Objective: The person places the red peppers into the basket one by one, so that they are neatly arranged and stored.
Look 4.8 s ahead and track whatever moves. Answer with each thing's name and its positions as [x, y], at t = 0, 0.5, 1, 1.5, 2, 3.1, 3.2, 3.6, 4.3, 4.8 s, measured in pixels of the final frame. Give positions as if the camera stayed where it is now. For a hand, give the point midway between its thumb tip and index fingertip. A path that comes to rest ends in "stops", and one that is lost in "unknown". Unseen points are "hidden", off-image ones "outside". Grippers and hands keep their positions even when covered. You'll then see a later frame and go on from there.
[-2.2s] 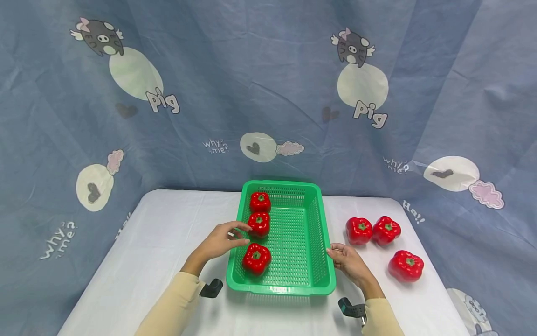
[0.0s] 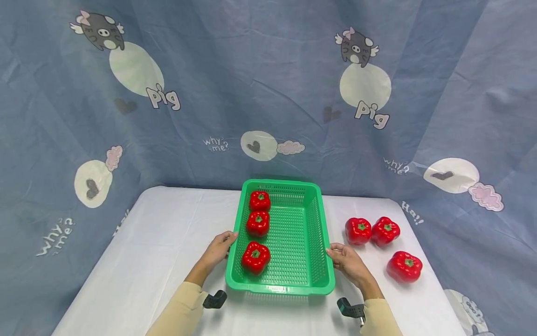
right hand: [316, 250] [316, 250] [322, 250] [346, 243] [367, 241] [390, 252] [390, 254] [387, 256] stops

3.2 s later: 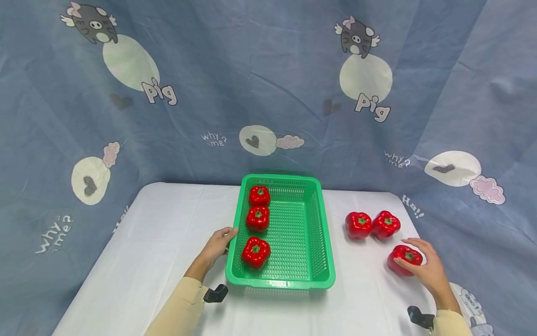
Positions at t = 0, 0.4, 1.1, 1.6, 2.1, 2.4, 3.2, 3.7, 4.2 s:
red bell pepper: [405, 259] [405, 260] [403, 261] [401, 261] [400, 258] [399, 255] [386, 242] [372, 231] [358, 220]
right hand: [390, 248] [387, 251] [388, 253] [388, 253] [385, 250] [385, 248] [372, 236] [361, 226] [347, 214]

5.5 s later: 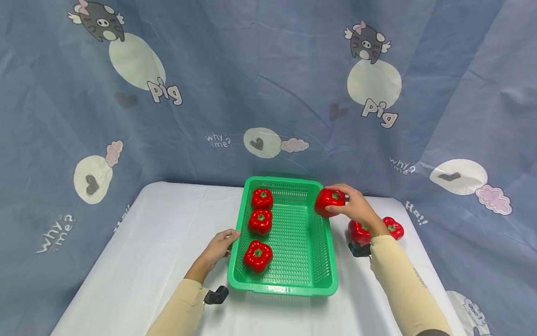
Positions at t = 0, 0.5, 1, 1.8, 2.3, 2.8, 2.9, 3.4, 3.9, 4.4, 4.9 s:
red bell pepper: [330, 203] [317, 201] [305, 198] [293, 200] [291, 202] stops
right hand: [318, 199] [307, 198] [293, 195] [281, 197] [278, 200] [278, 201] [278, 201] [277, 202] [278, 201] [285, 198] [294, 200]

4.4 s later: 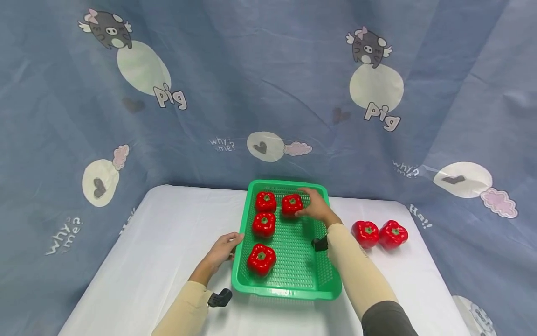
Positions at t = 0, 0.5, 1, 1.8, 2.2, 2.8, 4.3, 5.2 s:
right hand: [288, 201] [297, 203] [309, 208] [338, 214] [347, 220] [347, 226] [348, 237] [346, 236]

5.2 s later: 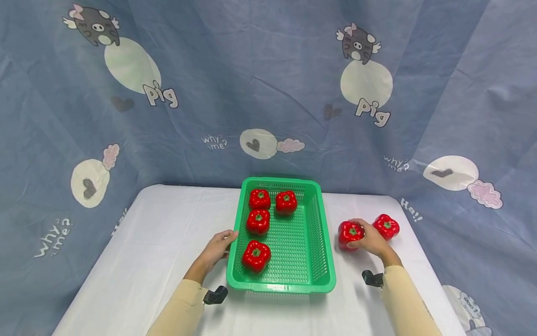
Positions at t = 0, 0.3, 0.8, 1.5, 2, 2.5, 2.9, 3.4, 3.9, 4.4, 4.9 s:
red bell pepper: [351, 234] [351, 233] [350, 229] [350, 221] [346, 217] [336, 213] [327, 211] [318, 212] [310, 214] [303, 217] [297, 220]
right hand: [340, 232] [340, 230] [340, 226] [340, 218] [336, 214] [327, 211] [318, 208] [309, 208] [299, 209] [293, 212] [288, 216]

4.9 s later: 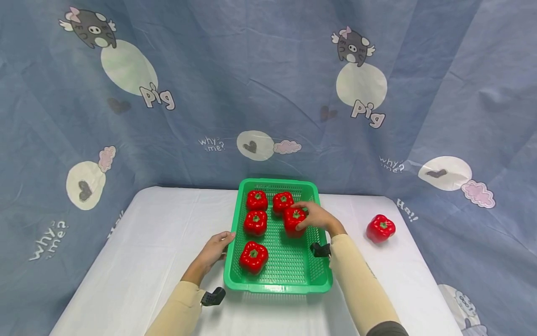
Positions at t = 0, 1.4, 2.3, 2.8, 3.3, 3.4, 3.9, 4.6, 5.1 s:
right hand: [286, 217] [279, 222] [278, 219] [291, 215] [309, 213] [313, 213] [331, 212] [352, 213] [361, 220]

